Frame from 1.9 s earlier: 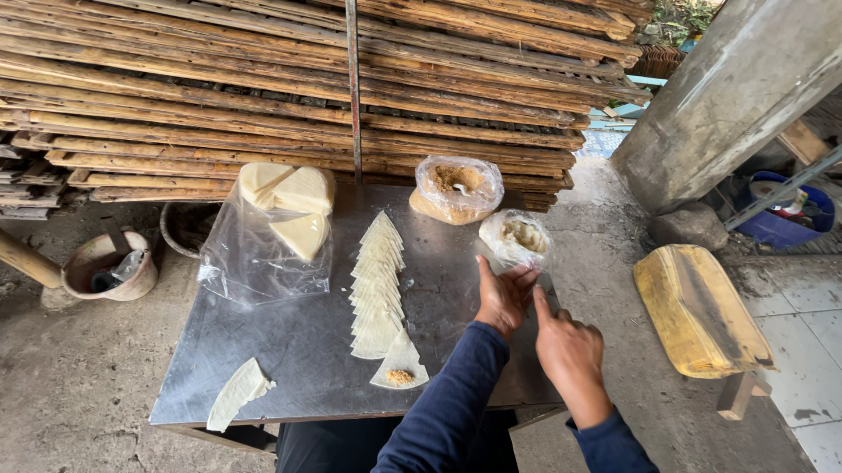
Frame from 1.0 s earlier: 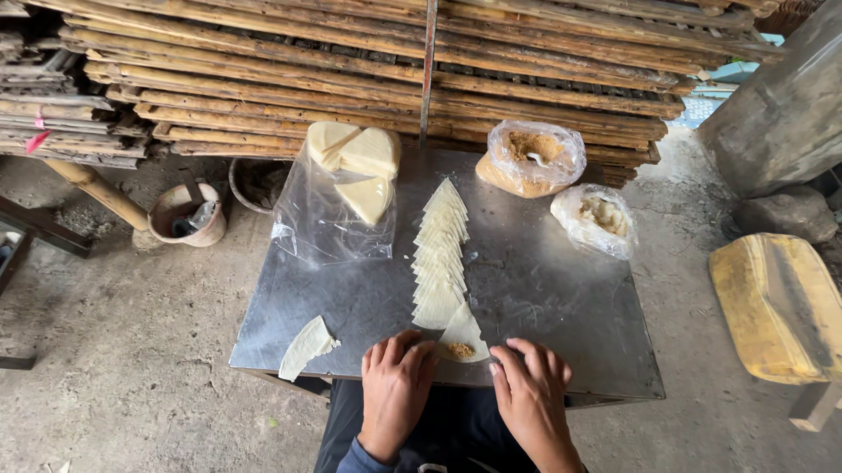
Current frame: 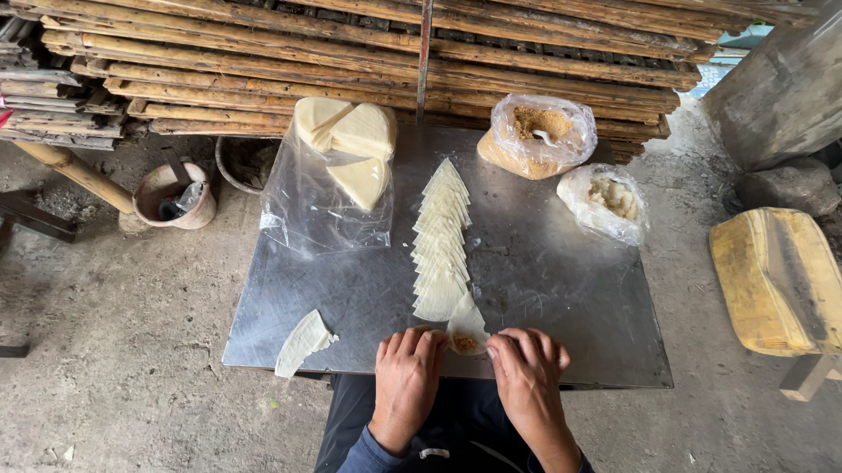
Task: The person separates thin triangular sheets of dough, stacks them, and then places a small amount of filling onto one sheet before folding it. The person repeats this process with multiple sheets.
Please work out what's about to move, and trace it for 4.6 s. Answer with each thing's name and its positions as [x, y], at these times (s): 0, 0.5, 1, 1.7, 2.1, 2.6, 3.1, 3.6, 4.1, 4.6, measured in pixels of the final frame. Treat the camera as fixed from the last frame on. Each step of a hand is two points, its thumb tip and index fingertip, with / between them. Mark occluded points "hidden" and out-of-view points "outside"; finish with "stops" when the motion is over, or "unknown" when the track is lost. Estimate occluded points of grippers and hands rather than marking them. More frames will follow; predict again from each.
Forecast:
left hand: [442, 347]/[441, 337] [439, 352]/[448, 334] [445, 347]/[450, 334] [462, 346]/[460, 332] [464, 354]/[464, 336] [460, 349]/[460, 335] [464, 354]/[462, 335] [462, 361]/[464, 346] [461, 347]/[462, 332] [453, 344]/[452, 333]
right hand: [488, 353]/[491, 342] [492, 356]/[493, 338] [492, 350]/[492, 332] [481, 350]/[479, 334] [479, 360]/[474, 338] [479, 348]/[474, 332] [476, 350]/[474, 333] [483, 360]/[478, 343] [479, 355]/[477, 340] [466, 362]/[466, 350]

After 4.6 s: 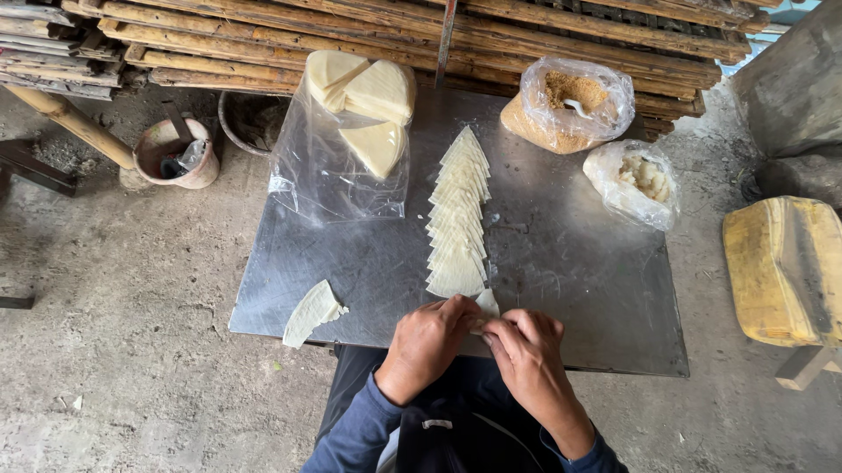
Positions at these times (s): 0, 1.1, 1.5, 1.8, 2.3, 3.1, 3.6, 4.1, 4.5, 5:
triangular dough sheet with filling: [487, 311] [485, 305] [485, 304] [483, 302] [485, 304] [482, 300] [483, 323] [483, 300] [490, 298] [476, 408]
left hand: [472, 320]/[471, 309] [478, 323]/[472, 314] [479, 321]/[472, 312] [475, 318]/[473, 312] [479, 308]/[473, 303] [474, 304]/[474, 292] [476, 323]/[466, 317] [461, 306]/[464, 283] [453, 305]/[456, 279] [424, 287]/[418, 271]
right hand: [483, 338]/[484, 327] [488, 331]/[485, 314] [485, 327]/[487, 314] [486, 328]/[488, 315] [491, 319]/[492, 302] [492, 308]/[493, 296] [489, 339]/[492, 319] [475, 321]/[494, 276] [495, 311]/[498, 290] [485, 414]/[485, 399]

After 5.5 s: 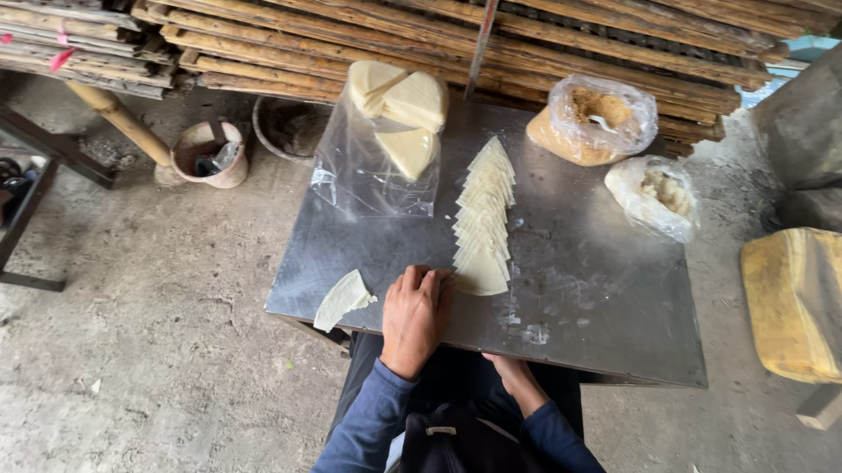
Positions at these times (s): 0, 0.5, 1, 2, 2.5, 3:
plain triangular dough sheet: [480, 276] [480, 276] [475, 259] [529, 262] [501, 304] [503, 315]
left hand: [452, 285]/[445, 271] [452, 283]/[445, 280] [459, 278]/[450, 275] [475, 301]/[472, 286] [482, 315]/[475, 297] [481, 324]/[477, 308]
right hand: [479, 342]/[475, 333] [498, 387]/[490, 369] [468, 291]/[471, 273] [535, 281]/[535, 267] [481, 341]/[487, 321] [617, 162]/[636, 136]

